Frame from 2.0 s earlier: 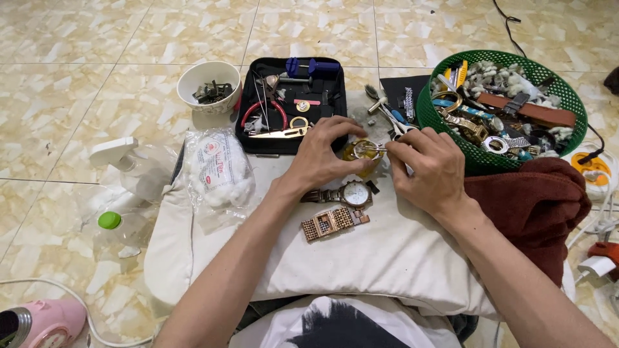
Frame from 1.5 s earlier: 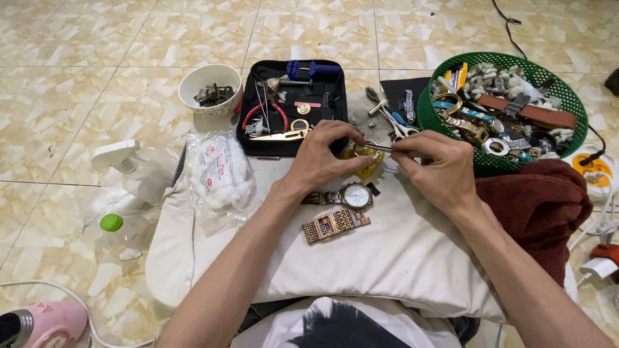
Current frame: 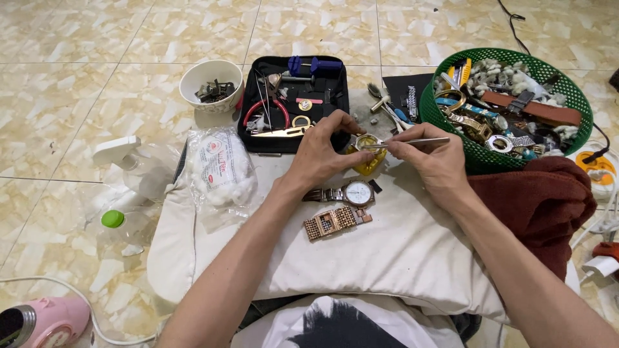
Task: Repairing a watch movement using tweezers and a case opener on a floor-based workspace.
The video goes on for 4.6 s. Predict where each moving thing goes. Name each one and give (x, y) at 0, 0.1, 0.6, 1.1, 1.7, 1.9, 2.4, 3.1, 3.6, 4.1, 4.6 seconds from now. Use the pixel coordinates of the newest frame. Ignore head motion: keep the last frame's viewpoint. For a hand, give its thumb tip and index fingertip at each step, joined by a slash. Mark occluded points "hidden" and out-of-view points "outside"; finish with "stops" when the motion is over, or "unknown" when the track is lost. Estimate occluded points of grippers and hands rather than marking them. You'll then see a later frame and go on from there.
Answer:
metal tweezers: (408, 142) (413, 141) (411, 138) (408, 143) (416, 142) (406, 136) (407, 143) (414, 131) (418, 129) (406, 127) (401, 128)
left hand: (371, 155)/(357, 132) (370, 156)/(357, 131) (371, 153)/(363, 143) (371, 156)/(356, 133) (372, 154)/(362, 128) (371, 155)/(362, 127) (370, 156)/(363, 127) (370, 156)/(362, 128) (368, 155)/(361, 129) (370, 155)/(362, 127) (370, 155)/(358, 118)
right hand: (387, 146)/(397, 139) (394, 143)/(403, 136) (393, 138)/(402, 133) (383, 144)/(392, 138) (393, 143)/(402, 135) (385, 134)/(393, 129) (382, 143)/(389, 136) (391, 132)/(395, 130) (395, 131)/(399, 127) (387, 129)/(391, 125) (383, 130)/(390, 126)

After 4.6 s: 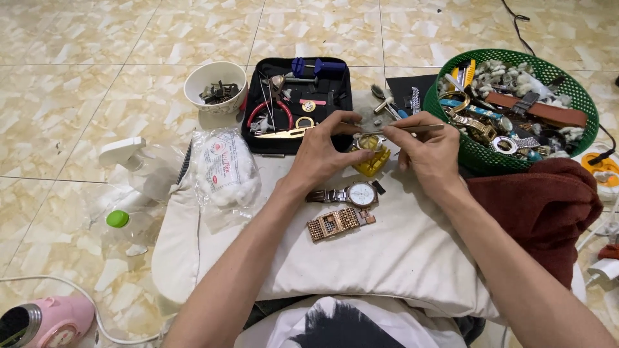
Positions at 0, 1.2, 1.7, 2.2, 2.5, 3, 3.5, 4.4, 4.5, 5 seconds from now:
metal tweezers: (404, 130) (412, 133) (413, 133) (413, 135) (419, 134) (420, 131) (421, 132) (410, 146) (408, 157) (378, 148)
silver watch case: (368, 143) (368, 143) (368, 143) (367, 143) (365, 142) (365, 140) (361, 133) (373, 115) (394, 109) (432, 112)
left hand: (373, 156)/(362, 119) (372, 157)/(362, 122) (372, 156)/(360, 121) (372, 154)/(360, 122) (370, 155)/(359, 122) (372, 153)/(361, 120) (365, 146)/(354, 116) (390, 124)/(373, 100) (416, 119)/(401, 93) (488, 115)/(470, 107)
right hand: (387, 131)/(393, 128) (395, 131)/(401, 128) (390, 135)/(397, 132) (388, 135)/(396, 131) (401, 129)/(406, 127) (397, 129)/(404, 128) (396, 129)/(403, 125) (386, 138)/(384, 133) (385, 150)/(377, 145) (395, 159)/(403, 176)

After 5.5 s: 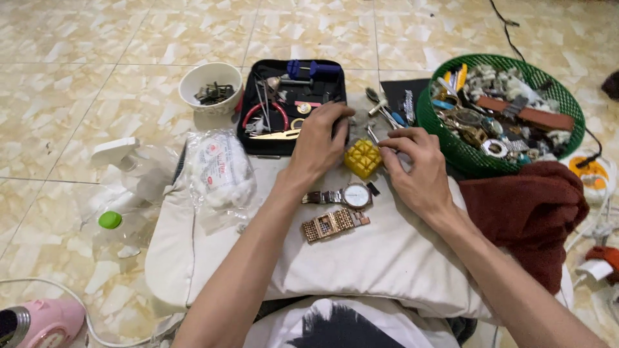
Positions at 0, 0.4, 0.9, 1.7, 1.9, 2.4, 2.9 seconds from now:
metal tweezers: (346, 145) (326, 139) hidden hidden hidden hidden hidden
small round gold watch movement: (304, 108) (304, 108) hidden hidden hidden hidden (290, 103)
left hand: (344, 122)/(355, 116) (296, 118)/(299, 104) (284, 98)/(279, 87) (277, 88)/(285, 86) (276, 86)/(284, 78) (284, 83)/(292, 83) (286, 99)/(288, 88)
right hand: (386, 150)/(380, 144) (330, 136)/(329, 131) (297, 120)/(296, 110) (303, 125)/(299, 128) (304, 123)/(300, 130) (304, 115)/(301, 115) (309, 128)/(308, 114)

